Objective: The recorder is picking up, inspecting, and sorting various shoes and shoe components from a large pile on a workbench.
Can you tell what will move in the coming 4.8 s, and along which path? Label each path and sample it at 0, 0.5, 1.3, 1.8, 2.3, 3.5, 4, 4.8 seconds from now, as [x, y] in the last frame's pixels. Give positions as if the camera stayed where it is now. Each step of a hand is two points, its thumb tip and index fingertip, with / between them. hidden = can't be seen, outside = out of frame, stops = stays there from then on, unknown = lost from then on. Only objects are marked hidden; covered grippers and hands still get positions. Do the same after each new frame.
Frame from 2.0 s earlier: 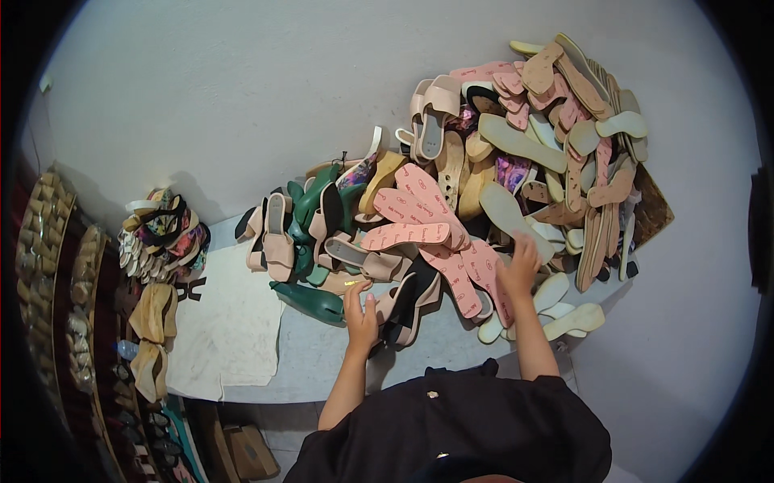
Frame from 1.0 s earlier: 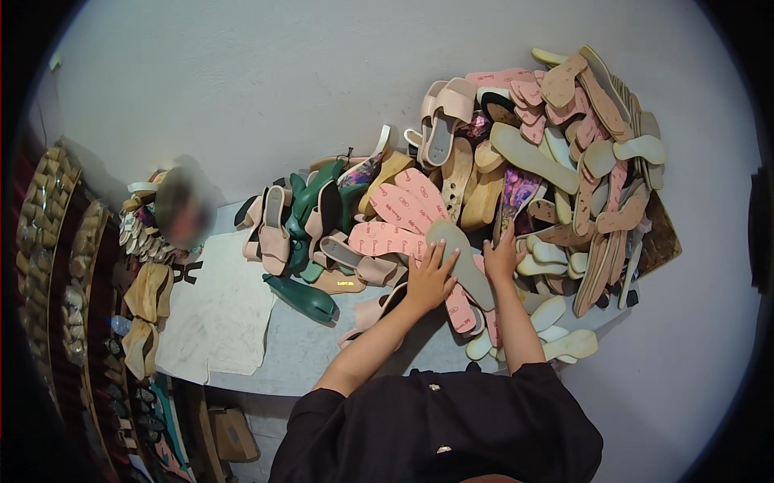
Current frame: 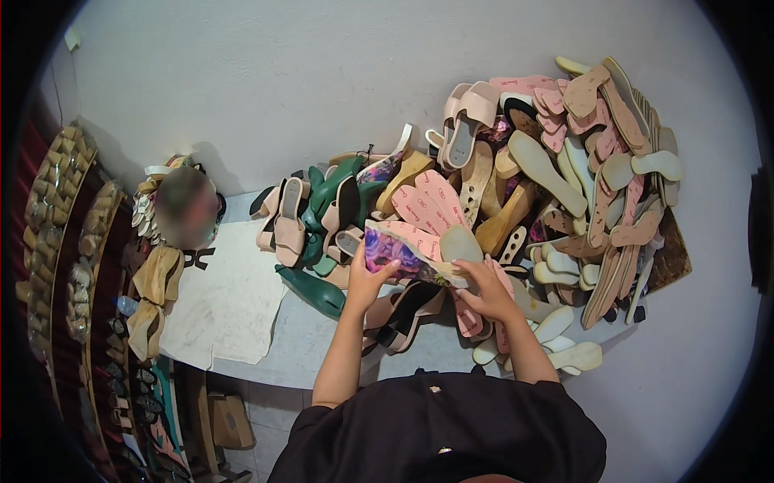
purple floral wooden wedge sole: [409, 257] [368, 253] [325, 274] [284, 317] [194, 364] [164, 291] [169, 266] [169, 269]
purple floral wooden wedge sole: [475, 181] [473, 178] [488, 230] [371, 297] [242, 340] [192, 288] [180, 267] [193, 273]
left hand: [399, 264]/[380, 236] [358, 268]/[323, 249] [339, 290]/[295, 275] [323, 336]/[278, 332] [247, 377]/[216, 376] [198, 302]/[179, 303] [202, 280]/[183, 278] [199, 288]/[184, 285]
right hand: [466, 289]/[460, 261] [455, 213]/[484, 194] [504, 230]/[523, 219] [418, 326]/[440, 295] [301, 353]/[312, 330] [221, 307]/[232, 296] [205, 290]/[214, 281] [213, 303]/[217, 286]

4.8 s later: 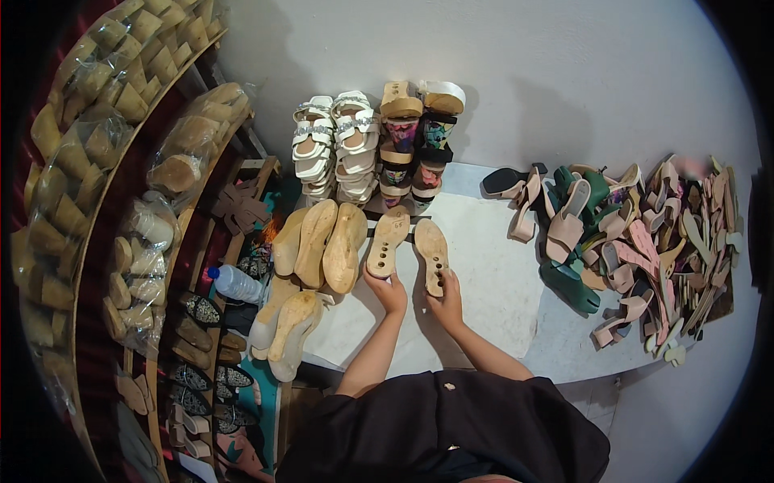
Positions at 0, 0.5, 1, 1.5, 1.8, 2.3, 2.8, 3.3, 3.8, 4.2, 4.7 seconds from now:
purple floral wooden wedge sole: [432, 255] [427, 250] [418, 244] stops
left hand: [393, 271]/[365, 263] [388, 275]/[358, 270] [390, 281]/[364, 273] [389, 283]/[364, 271] [389, 283]/[366, 270] [381, 280]/[361, 269] [400, 307]/[367, 294] [523, 308]/[515, 289] [592, 301]/[593, 282] [597, 287]/[600, 269] [602, 270]/[606, 257]
right hand: [426, 293]/[442, 272] [418, 286]/[433, 264] [408, 280]/[425, 256] [396, 274]/[414, 252] [398, 276]/[412, 253] [399, 283]/[406, 259] [409, 292]/[417, 263] [572, 315]/[574, 304] [659, 296]/[659, 291] [631, 236]/[633, 224] [607, 194]/[610, 183]

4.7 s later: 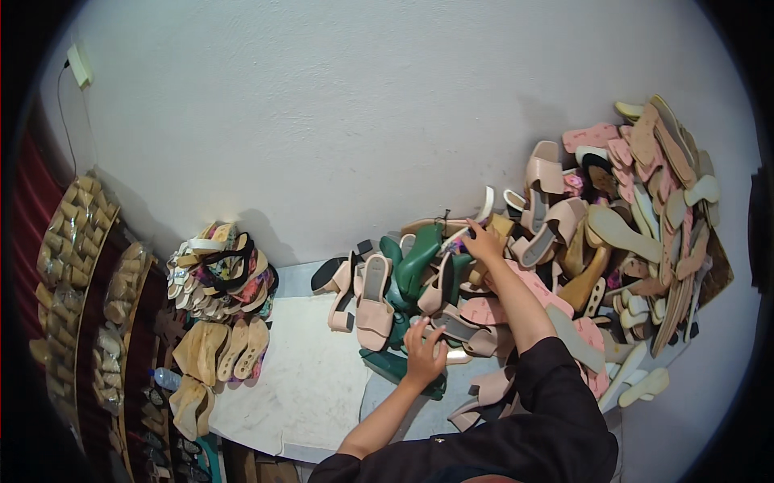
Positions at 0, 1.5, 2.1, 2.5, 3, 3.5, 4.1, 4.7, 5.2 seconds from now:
white-rimmed floral wedge sole: [467, 229] [443, 340] [457, 322] [451, 327] [449, 328] [428, 347] [299, 431] [247, 419] [213, 383]
black-rimmed floral wedge sole: [597, 173] [597, 173] [595, 166] [599, 175] [635, 169] [521, 339] [320, 439] [279, 430] [212, 409]
left hand: [443, 344]/[441, 329] [445, 353]/[448, 347] [452, 335]/[455, 328] [446, 338]/[450, 331] [442, 336]/[450, 332] [422, 356]/[427, 341] [301, 438]/[303, 428] [252, 424]/[255, 414] [218, 389]/[221, 382]
right hand: [463, 238]/[471, 220] [520, 273]/[521, 265] [589, 186]/[597, 158] [601, 188]/[605, 172] [642, 155]/[650, 150] [537, 282]/[545, 245] [339, 411]/[334, 390] [327, 428]/[314, 393] [283, 422]/[260, 399]

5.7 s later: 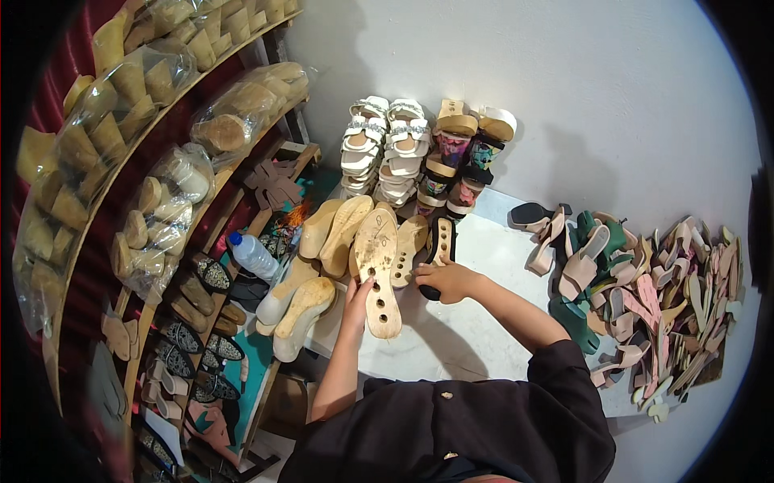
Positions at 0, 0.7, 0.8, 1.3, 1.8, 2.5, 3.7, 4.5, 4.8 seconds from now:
white-rimmed floral wedge sole: [377, 268] [383, 268] [382, 267] [388, 257] [405, 240] [404, 238] [418, 241] stops
left hand: [369, 280]/[370, 270] [375, 280]/[377, 272] [377, 280]/[378, 272] [391, 265]/[390, 261] [366, 262]/[357, 245] [396, 259]/[383, 254] [436, 312]/[427, 293] [620, 369]/[631, 354] [629, 359]/[638, 342]
right hand: [443, 296]/[420, 287] [440, 291]/[411, 276] [444, 294]/[410, 269] [433, 300]/[432, 249] [441, 213]/[448, 199] [405, 246]/[411, 230] [526, 281]/[529, 273] [657, 360]/[659, 356] [660, 347]/[665, 342]

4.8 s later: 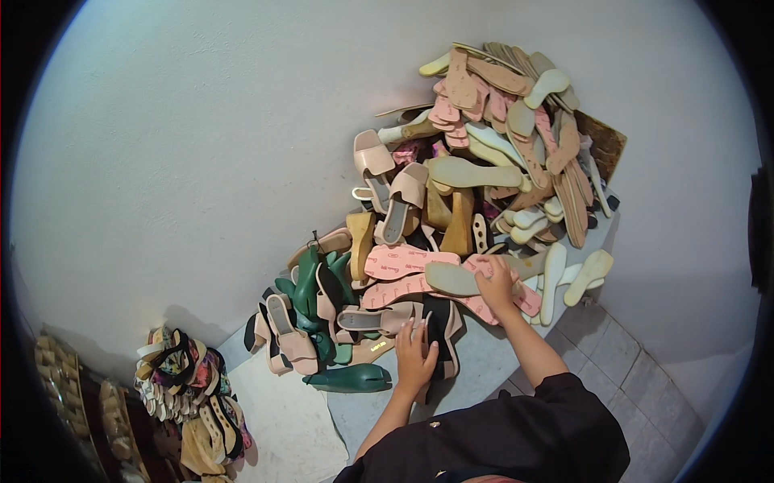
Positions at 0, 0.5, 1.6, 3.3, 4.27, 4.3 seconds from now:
white-rimmed floral wedge sole: [480, 233] [483, 224] [410, 296] [400, 318] [378, 336] [373, 340]
black-rimmed floral wedge sole: hidden hidden [496, 253] [482, 228] [445, 288] [449, 293]
left hand: [436, 346]/[424, 324] [441, 332]/[424, 309] [389, 320]/[401, 307] [408, 350]/[392, 327] [387, 370]/[369, 349] [383, 373]/[365, 352]
right hand: [478, 274]/[479, 262] [478, 211]/[494, 207] [438, 319]/[424, 307] [503, 244]/[486, 217] [477, 279]/[470, 248] [477, 282]/[470, 248]

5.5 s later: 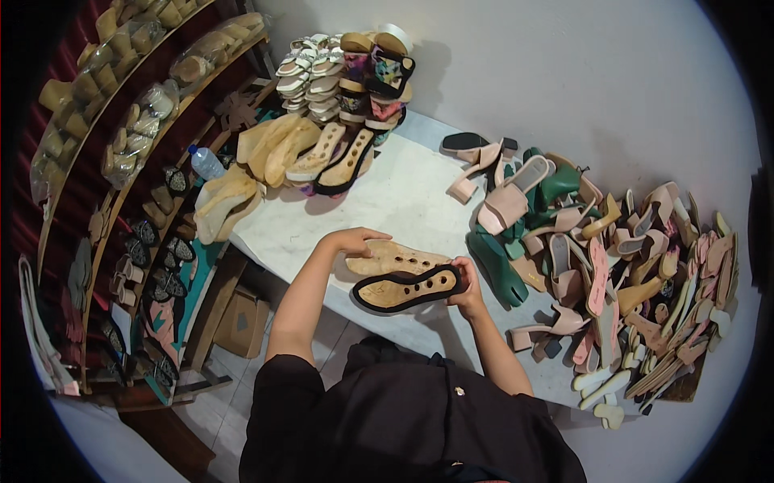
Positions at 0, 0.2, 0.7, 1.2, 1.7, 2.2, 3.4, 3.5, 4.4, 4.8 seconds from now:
white-rimmed floral wedge sole: [397, 260] [387, 245] [399, 263] [365, 244] [352, 233] [357, 239] [351, 259] [341, 257] [307, 140] [329, 142]
black-rimmed floral wedge sole: [408, 289] [391, 271] [390, 288] [379, 267] [378, 262] [381, 256] [390, 252] [390, 253] [367, 179] [350, 145]
left hand: [368, 260]/[391, 241] [365, 238]/[383, 223] [388, 266]/[394, 244] [352, 240]/[347, 244] [350, 256]/[349, 231] [354, 264]/[339, 239] [350, 283]/[335, 260] [339, 281]/[326, 254] [308, 156]/[296, 149] [332, 156]/[314, 145]
right hand: [445, 305]/[453, 264] [428, 297]/[441, 257] [427, 320]/[441, 290] [429, 277]/[422, 250] [411, 279]/[435, 255] [366, 271]/[400, 261] [370, 268]/[418, 267] [369, 270]/[418, 266] [350, 202]/[407, 189] [336, 168]/[388, 153]

